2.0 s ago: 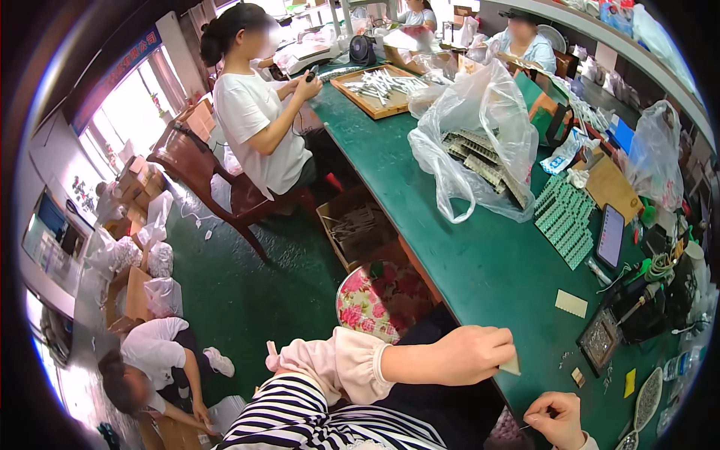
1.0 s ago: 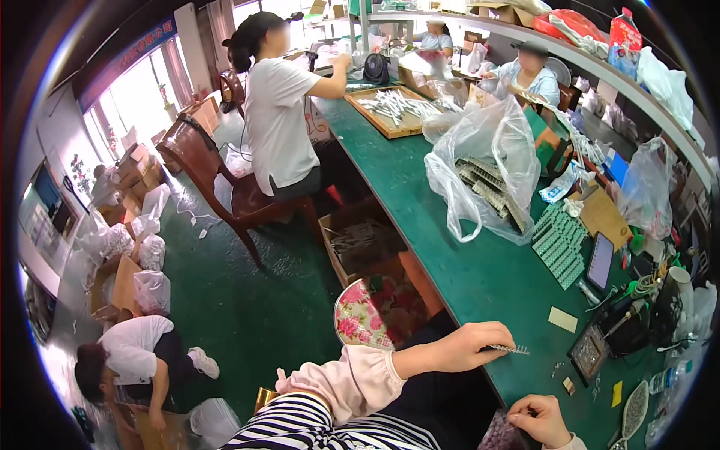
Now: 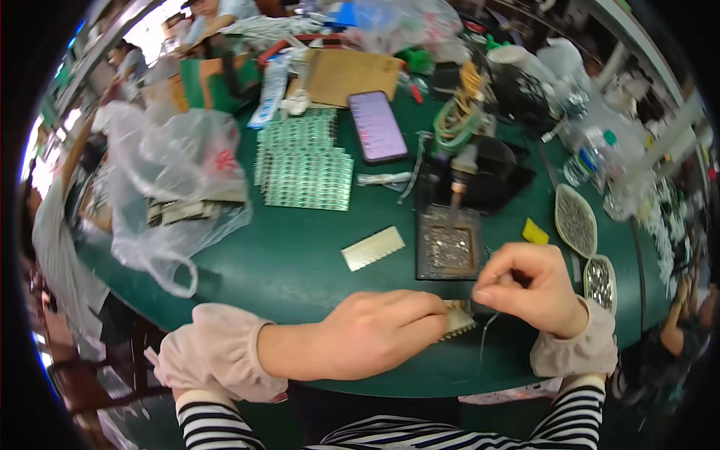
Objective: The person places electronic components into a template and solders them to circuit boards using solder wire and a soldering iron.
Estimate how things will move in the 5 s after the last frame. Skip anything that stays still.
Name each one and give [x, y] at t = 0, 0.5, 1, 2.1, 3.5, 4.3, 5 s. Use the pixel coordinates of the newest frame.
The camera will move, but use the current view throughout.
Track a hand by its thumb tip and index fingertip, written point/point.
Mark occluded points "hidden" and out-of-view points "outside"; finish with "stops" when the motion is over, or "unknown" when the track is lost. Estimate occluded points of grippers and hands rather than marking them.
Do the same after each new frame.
green and cream circuit board strip: [452, 319] [436, 324] [435, 329] [422, 293] hidden [432, 322] [446, 331]
thin solder wire: [487, 324] [467, 328] [468, 330] [495, 302] [483, 297] [510, 289] [506, 289]
left hand: [420, 337]/[439, 323] [417, 325]/[424, 314] [416, 328]/[430, 311] [417, 299]/[419, 292] unknown
right hand: [473, 298]/[480, 288] [442, 311]/[447, 307] [443, 317]/[449, 311] [475, 272]/[481, 266] [466, 257]/[478, 259] [507, 261]/[511, 257] [495, 247]/[498, 240]

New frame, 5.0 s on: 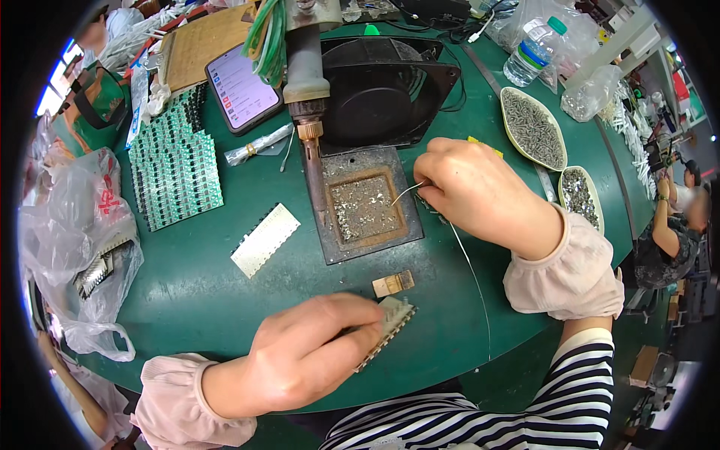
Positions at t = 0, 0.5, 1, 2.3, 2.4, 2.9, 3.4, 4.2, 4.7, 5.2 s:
green and cream circuit board strip: [385, 327] [383, 304] [379, 313] [332, 240] [330, 241] [324, 232] [332, 240] [378, 301] [374, 284] [369, 298]
thin solder wire: [459, 240] [422, 291] [438, 312] [424, 286] [423, 283] [417, 280] [425, 267] [485, 273] [415, 295] [417, 299]
left hand: [357, 341]/[374, 330] [350, 330]/[361, 308] [356, 330]/[358, 318] [299, 240]/[297, 243] [298, 236]/[295, 242] [287, 228]/[289, 235] [296, 236]/[295, 242] [339, 325]/[361, 307] [348, 310]/[350, 304] [345, 312]/[345, 305]
right hand: [431, 188]/[432, 178] [422, 249]/[414, 235] [403, 299]/[400, 287] [391, 231]/[402, 227] [391, 227]/[402, 223] [388, 226]/[395, 219] [400, 215]/[400, 202] [470, 227]/[471, 217] [411, 260]/[406, 249] [393, 285]/[385, 274]

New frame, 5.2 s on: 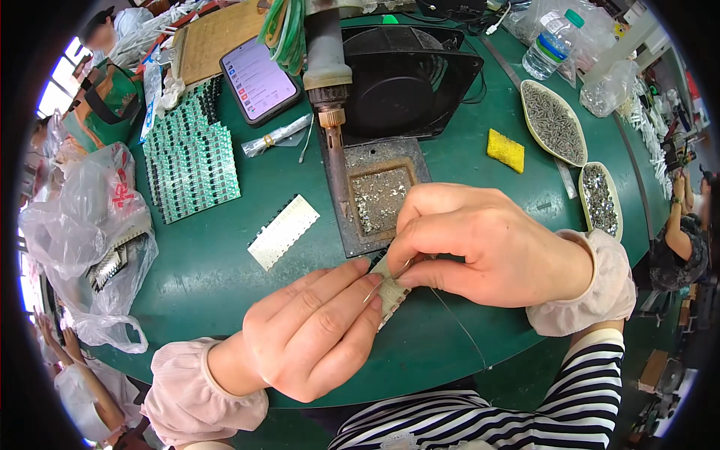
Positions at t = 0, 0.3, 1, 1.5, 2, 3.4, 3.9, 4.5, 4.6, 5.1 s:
green and cream circuit board strip: [388, 292] [389, 300] [374, 258] [351, 228] [348, 223] [404, 281] [393, 299] [395, 274] [378, 252] [357, 223]
thin solder wire: [438, 295] [438, 298] [449, 279] [439, 281] [433, 280] [461, 274] [443, 306] [441, 281] [440, 283] [439, 276]
left hand: [363, 307]/[364, 300] [368, 308]/[365, 304] [341, 272]/[340, 268] [313, 222]/[309, 230] [301, 215]/[302, 229] [363, 310]/[374, 292] [363, 317]/[370, 300] [351, 298]/[361, 295] [340, 275]/[344, 268] [315, 221]/[315, 226]
right hand: [413, 280]/[405, 268] [409, 284]/[406, 269] [424, 230]/[425, 224] [407, 215]/[408, 216] [402, 214]/[400, 214] [424, 235]/[425, 221] [419, 290]/[420, 273] [411, 252]/[417, 228] [413, 252]/[419, 228] [406, 212]/[407, 210]

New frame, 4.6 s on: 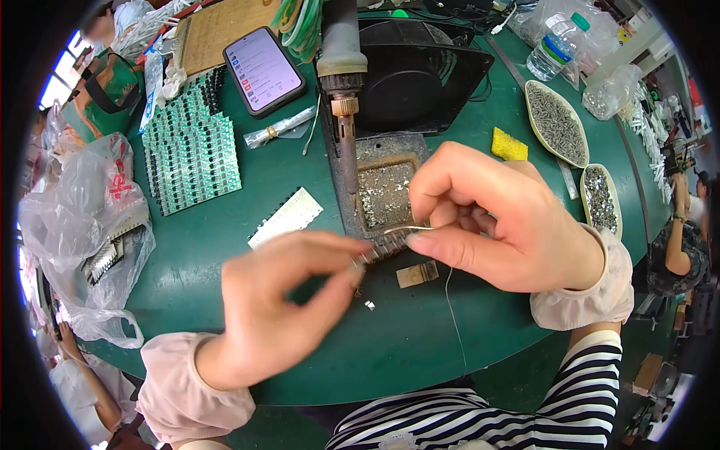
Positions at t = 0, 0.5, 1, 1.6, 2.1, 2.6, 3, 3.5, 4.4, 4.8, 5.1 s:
green and cream circuit board strip: [384, 247] [364, 217] [360, 216] [377, 228] [407, 281] [412, 287] [398, 291] [397, 296] [414, 283] [403, 307] [396, 309]
thin solder wire: [448, 279] [447, 272] [444, 276] [464, 254] [494, 249] [494, 246] [473, 254] [478, 263] [484, 289] [458, 304] [460, 311]
left hand: [345, 270]/[350, 263] [321, 214]/[321, 220] [310, 210]/[311, 221] [323, 222]/[319, 233] [361, 301]/[365, 297] [367, 310]/[371, 303] [351, 313]/[354, 311] [352, 315]/[355, 312] [360, 307]/[383, 298] [366, 308]/[372, 309] [368, 305]/[369, 303]
right hand: [422, 247]/[428, 224] [415, 207]/[417, 204] [408, 203]/[411, 202] [437, 189]/[444, 180] [461, 193]/[460, 178] [460, 187]/[457, 177] [441, 188]/[446, 181] [443, 190]/[447, 182] [430, 233]/[425, 224] [409, 293]/[403, 277] [416, 300]/[417, 286]

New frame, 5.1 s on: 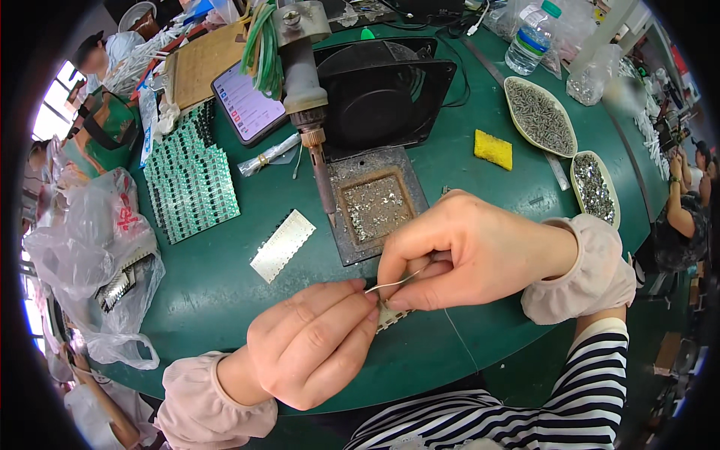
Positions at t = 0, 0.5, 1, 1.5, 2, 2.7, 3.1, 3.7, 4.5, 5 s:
green and cream circuit board strip: [387, 315] [387, 314] [362, 242] [352, 230] [349, 228] [401, 289] [411, 303] [390, 280] outside outside
thin solder wire: [447, 313] [447, 310] [440, 284] [430, 282] [424, 284] [477, 243] [476, 246] [446, 273] [448, 358] [361, 422]
left hand: [361, 313]/[360, 311] [360, 318]/[358, 313] [332, 248]/[331, 245] [309, 231]/[312, 238] [310, 233]/[312, 228] [355, 317]/[357, 310] [364, 332]/[374, 325] [351, 320]/[362, 299] outside outside
right hand: [403, 305]/[404, 292] [406, 297]/[408, 283] [396, 232]/[399, 225] [386, 217]/[381, 215] [381, 221]/[376, 217] [449, 204]/[450, 215] [455, 205]/[454, 193] [415, 248]/[419, 232] [450, 352]/[448, 344] [381, 425]/[373, 421]

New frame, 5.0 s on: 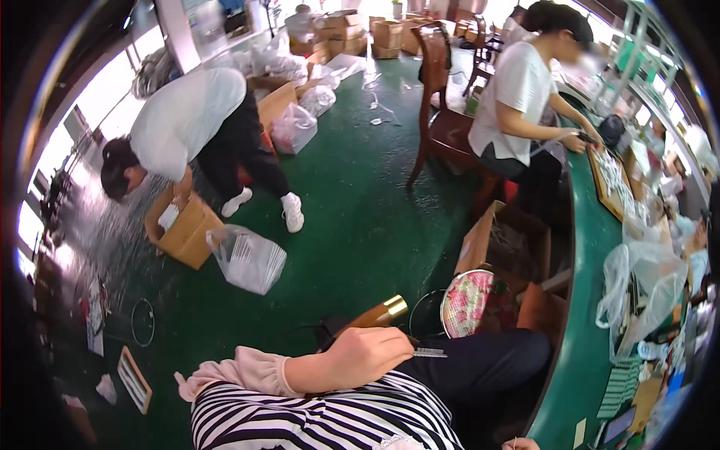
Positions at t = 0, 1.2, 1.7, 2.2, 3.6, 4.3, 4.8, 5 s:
green and cream circuit board strip: [423, 352] [416, 354] [416, 349] [417, 352] [421, 357] [428, 346] [508, 446] outside
thin solder wire: [515, 442] [496, 389] [492, 385] [488, 391] [485, 398] [485, 434] outside outside
left hand: [407, 359]/[407, 354] [407, 355]/[404, 354] [406, 355]/[404, 352] [407, 355]/[405, 351] [400, 357]/[401, 354] [407, 347]/[407, 344] [501, 434]/[506, 432] outside
right hand: [501, 448]/[506, 445] [505, 375]/[509, 371] [501, 374]/[506, 370] [499, 376]/[504, 371] [496, 383]/[500, 381] [492, 425]/[496, 423] outside outside

